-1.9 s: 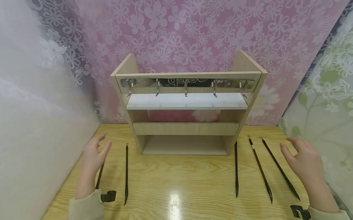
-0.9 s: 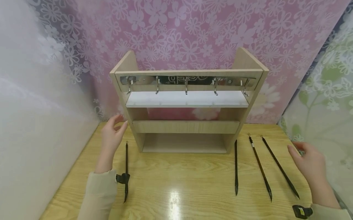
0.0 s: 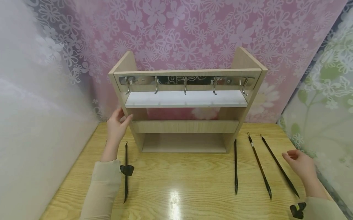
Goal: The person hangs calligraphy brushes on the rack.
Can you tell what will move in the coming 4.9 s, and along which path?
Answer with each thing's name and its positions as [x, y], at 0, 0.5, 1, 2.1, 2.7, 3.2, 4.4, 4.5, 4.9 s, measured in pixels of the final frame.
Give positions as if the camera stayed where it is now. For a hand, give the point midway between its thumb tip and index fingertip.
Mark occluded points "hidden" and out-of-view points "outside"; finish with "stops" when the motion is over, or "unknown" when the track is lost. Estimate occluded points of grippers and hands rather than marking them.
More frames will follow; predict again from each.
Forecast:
black calligraphy brush: [280, 167] [280, 167] [280, 167] [281, 167] [280, 167] [280, 162] [270, 149] [269, 147] [266, 146]
right hand: [288, 154] [286, 159] [284, 160] [281, 163] [280, 162] [282, 158] [271, 149] [270, 149] [267, 149]

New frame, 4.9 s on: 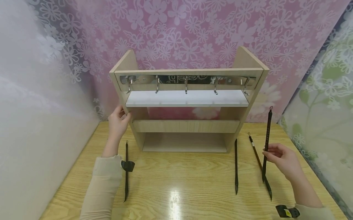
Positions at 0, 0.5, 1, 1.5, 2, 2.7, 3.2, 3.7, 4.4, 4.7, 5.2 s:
black calligraphy brush: [267, 146] [261, 143] [256, 138] [250, 133] [249, 133] [248, 133] [248, 133] [246, 134] [238, 128] [237, 126] [234, 124]
right hand: [268, 149] [262, 147] [257, 143] [251, 140] [249, 140] [249, 139] [249, 139] [247, 139] [239, 133] [237, 132] [234, 130]

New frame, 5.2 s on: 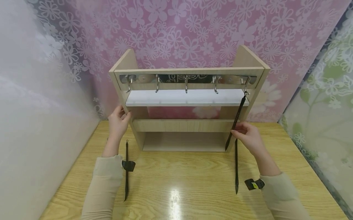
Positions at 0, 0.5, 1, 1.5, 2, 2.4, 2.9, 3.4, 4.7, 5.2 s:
right hand: [235, 129] [235, 128] [236, 128] [241, 131] [248, 135] [253, 138] [257, 141] [259, 144] [263, 156] [262, 157]

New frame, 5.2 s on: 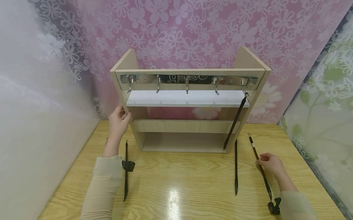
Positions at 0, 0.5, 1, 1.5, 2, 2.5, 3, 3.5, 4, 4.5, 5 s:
brown calligraphy brush with white label: [261, 167] [261, 168] [260, 168] [259, 167] [261, 164] [260, 159] [259, 151] [255, 149] [247, 145] [235, 141] [226, 137]
right hand: [262, 158] [260, 159] [261, 160] [260, 159] [262, 157] [262, 152] [261, 148] [256, 148] [248, 146] [237, 142] [227, 140]

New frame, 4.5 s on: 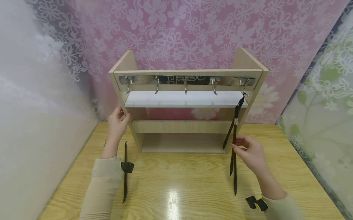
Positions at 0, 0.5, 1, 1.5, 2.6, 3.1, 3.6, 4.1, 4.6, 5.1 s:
brown calligraphy brush with white label: [234, 141] [224, 137] [219, 135] [218, 135] [216, 134] [215, 134] [214, 133] [211, 129] [209, 126] [209, 124]
right hand: [235, 142] [225, 140] [221, 138] [220, 137] [218, 136] [217, 136] [215, 135] [213, 132] [212, 129] [212, 128]

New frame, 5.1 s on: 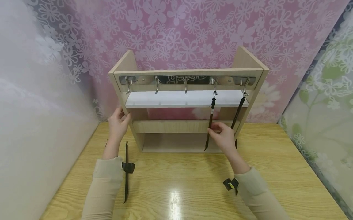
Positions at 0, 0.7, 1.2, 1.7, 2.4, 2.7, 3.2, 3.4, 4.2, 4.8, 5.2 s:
right hand: [212, 128] [214, 129] [220, 133] [226, 137] [232, 145] [234, 148] [239, 152] [240, 153] [240, 157] stops

